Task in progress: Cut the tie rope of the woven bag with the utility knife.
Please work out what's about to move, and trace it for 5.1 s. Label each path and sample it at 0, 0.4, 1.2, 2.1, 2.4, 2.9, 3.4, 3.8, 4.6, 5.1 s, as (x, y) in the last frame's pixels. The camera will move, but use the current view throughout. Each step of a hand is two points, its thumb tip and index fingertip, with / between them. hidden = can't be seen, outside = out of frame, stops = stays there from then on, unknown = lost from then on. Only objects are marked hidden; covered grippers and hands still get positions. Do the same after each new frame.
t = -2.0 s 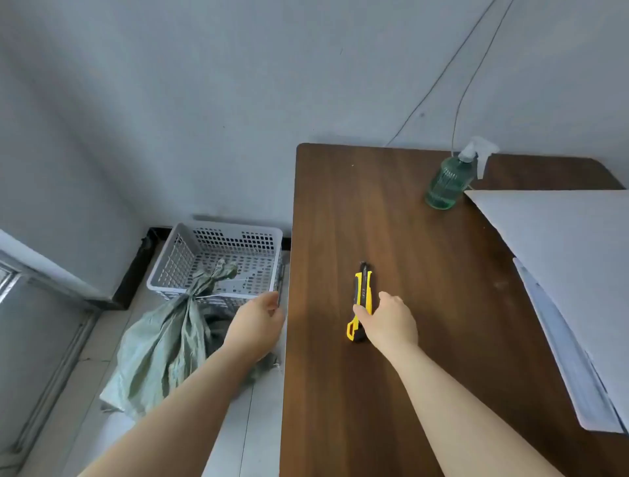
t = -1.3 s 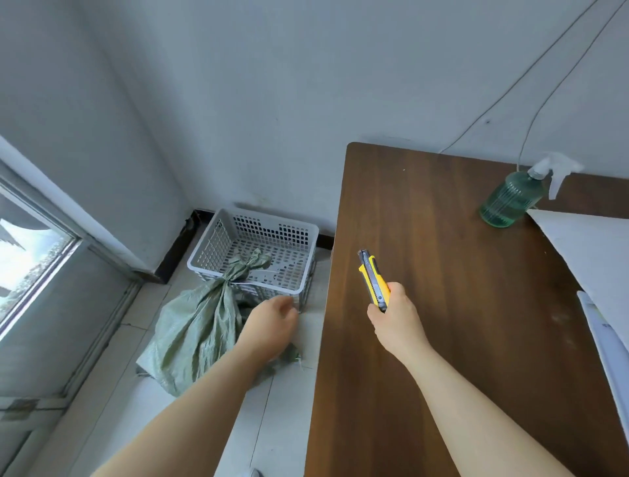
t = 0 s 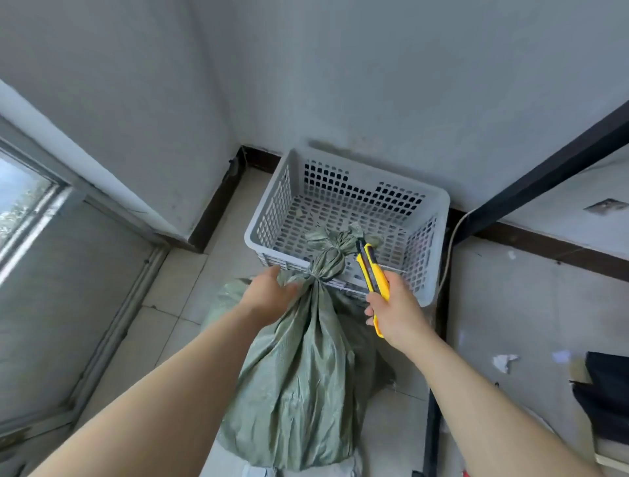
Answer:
yellow and black utility knife: (374, 280) (360, 274) (354, 279) (351, 305) (352, 303) (349, 305) (340, 300) (334, 305) (339, 307) (343, 303)
left hand: (298, 280)/(278, 263) (318, 291)/(300, 285) (278, 279)/(290, 291) (284, 280)/(291, 286) (285, 282)/(292, 285) (286, 283)/(292, 285) (292, 286)/(304, 294) (293, 266)/(290, 297) (292, 276)/(293, 286) (290, 274)/(283, 295)
right hand: (372, 290)/(373, 274) (357, 283)/(360, 285) (358, 282)/(352, 287) (352, 306)/(344, 284) (352, 307)/(346, 280) (349, 312)/(342, 285) (337, 309)/(341, 287) (334, 316)/(335, 293) (336, 316)/(337, 288) (346, 318)/(346, 288)

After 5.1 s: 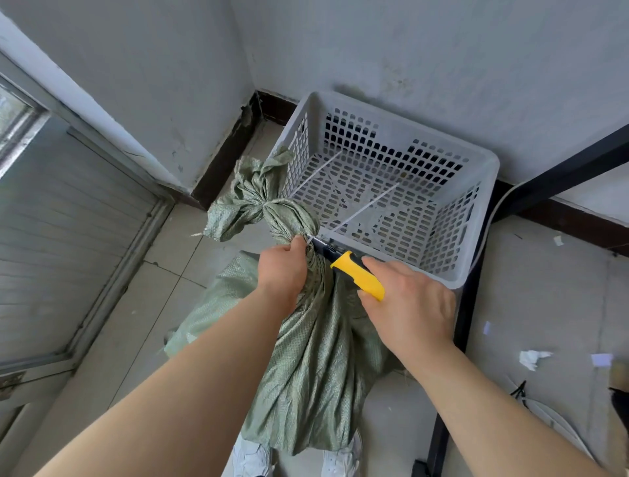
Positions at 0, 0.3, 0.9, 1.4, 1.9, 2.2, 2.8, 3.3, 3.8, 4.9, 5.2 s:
yellow and black utility knife: (359, 274) (367, 277) (359, 277) (364, 277) (363, 280) (385, 227) (400, 208) (430, 224) (438, 235) (408, 238) (410, 240)
green woven bag: (303, 349) (306, 349) (309, 353) (312, 354) (313, 355) (313, 363) (315, 339) (327, 340) (331, 336) (338, 347) (342, 344)
left hand: (298, 236)/(287, 259) (303, 235)/(288, 255) (299, 249)/(292, 273) (301, 246)/(298, 273) (307, 246)/(307, 278) (307, 271)/(304, 302) (346, 199)/(330, 225) (330, 226)/(355, 191) (362, 218)/(357, 175) (361, 221)/(342, 209) (367, 223)/(349, 214)
right hand: (360, 293)/(364, 258) (373, 306)/(378, 268) (362, 305)/(369, 267) (360, 284)/(365, 247) (359, 286)/(366, 256) (376, 237)/(388, 231) (389, 221)/(395, 200) (422, 238)/(424, 224) (434, 244)/(431, 231) (406, 246)/(420, 235) (409, 245)/(420, 239)

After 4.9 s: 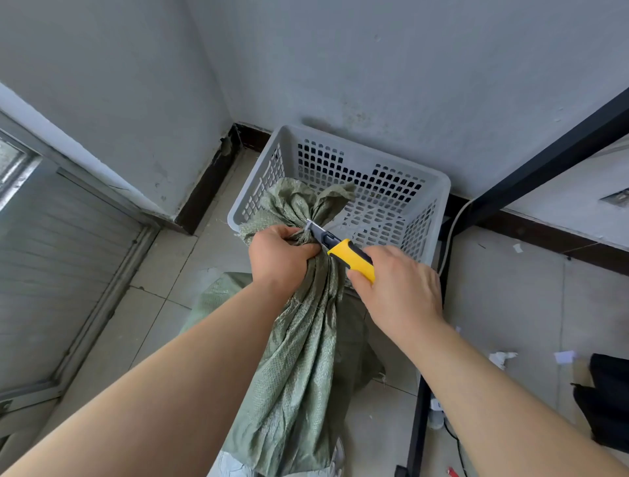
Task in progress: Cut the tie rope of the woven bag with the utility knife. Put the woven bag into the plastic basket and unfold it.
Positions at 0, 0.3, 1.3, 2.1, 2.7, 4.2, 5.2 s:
yellow and black utility knife: (352, 257) (352, 258) (362, 238) (370, 263) (392, 282) (381, 292) (386, 338)
green woven bag: (300, 354) (302, 351) (287, 357) (290, 332) (294, 351) (289, 339) (280, 347)
left hand: (316, 243)/(301, 233) (321, 245)/(306, 237) (287, 268)/(269, 257) (300, 249)/(239, 207) (282, 273)/(269, 292) (274, 266)/(256, 250) (212, 293)/(213, 292)
right hand: (348, 264)/(363, 253) (350, 263)/(362, 257) (355, 243)/(372, 260) (337, 260)/(355, 258) (366, 283)/(379, 280) (370, 294)/(368, 284) (364, 338)/(371, 340)

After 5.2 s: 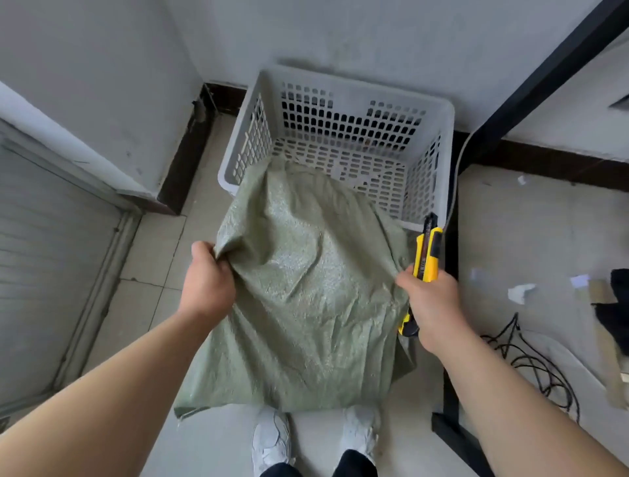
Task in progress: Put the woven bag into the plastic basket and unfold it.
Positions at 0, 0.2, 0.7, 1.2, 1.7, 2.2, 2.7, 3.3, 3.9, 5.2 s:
yellow and black utility knife: (424, 270) (458, 203) (425, 162) (399, 171) (404, 270) (472, 189) (504, 68) (481, 46) (455, 68) (472, 50)
green woven bag: (307, 300) (310, 287) (310, 261) (305, 265) (309, 263) (341, 250) (358, 186) (342, 155) (351, 147) (330, 120)
left hand: (219, 253)/(219, 252) (221, 195)/(225, 198) (300, 227)/(239, 174) (280, 267)/(275, 261) (267, 248)/(259, 255) (259, 161)/(248, 173) (258, 40)/(245, 51) (319, 57)/(303, 46) (275, 56)/(267, 61) (293, 105)/(286, 100)
right hand: (398, 275)/(407, 275) (420, 208)/(433, 208) (407, 164)/(413, 164) (375, 170)/(386, 177) (380, 283)/(391, 277) (450, 211)/(453, 201) (471, 101)/(480, 79) (457, 65)/(459, 50) (420, 89)/(437, 77) (432, 88)/(453, 69)

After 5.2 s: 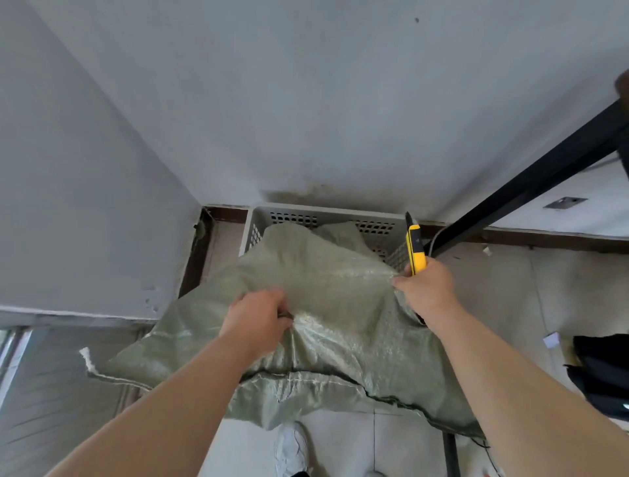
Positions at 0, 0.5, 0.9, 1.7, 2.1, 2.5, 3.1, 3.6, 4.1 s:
yellow and black utility knife: (417, 260) (416, 310) (445, 293) (509, 232) (474, 226) (455, 290) (423, 316) (413, 313) (426, 299)
green woven bag: (319, 325) (322, 337) (331, 346) (353, 335) (343, 325) (340, 323) (323, 323) (322, 325) (315, 329)
left hand: (290, 314)/(285, 315) (285, 300)/(273, 305) (285, 307)/(268, 308) (269, 264)/(264, 268) (259, 254)/(259, 255) (262, 243)/(261, 244) (262, 234)/(267, 236) (259, 257)/(263, 255) (245, 275)/(260, 273)
right hand: (392, 281)/(405, 277) (402, 343)/(413, 330) (420, 320)/(430, 314) (451, 253)/(481, 247) (433, 249)/(452, 245) (410, 316)/(438, 303) (409, 338)/(417, 338) (386, 340)/(409, 325) (416, 311)/(420, 316)

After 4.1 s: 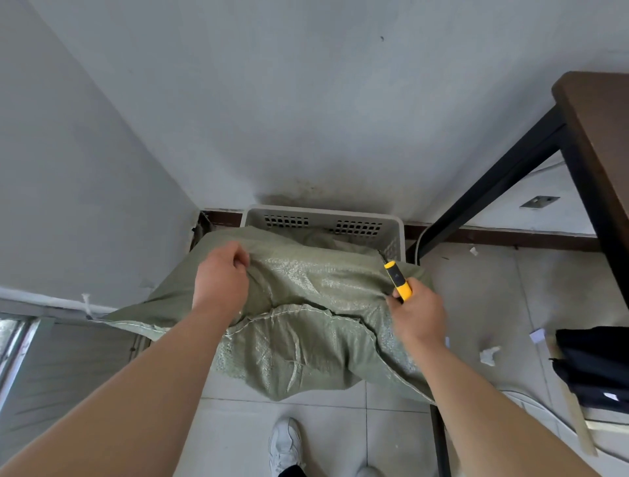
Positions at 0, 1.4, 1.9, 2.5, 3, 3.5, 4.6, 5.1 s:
yellow and black utility knife: (401, 283) (481, 125) (513, 84) (524, 65) (509, 80) (492, 115) (490, 114) (513, 57)
green woven bag: (300, 310) (340, 244) (357, 213) (354, 202) (355, 204) (341, 227) (317, 186) (346, 177)
left hand: (236, 261)/(249, 259) (227, 202)/(222, 204) (239, 158)/(237, 161) (180, 139)/(195, 143) (188, 149)/(226, 104) (205, 168)/(210, 179) (213, 101)/(223, 135) (228, 118)/(208, 145)
right hand: (392, 294)/(395, 298) (456, 169)/(467, 155) (474, 132)/(487, 122) (490, 116)/(505, 104) (500, 119)/(499, 125) (487, 150)/(488, 154) (481, 141)/(490, 144) (516, 97)/(506, 87)

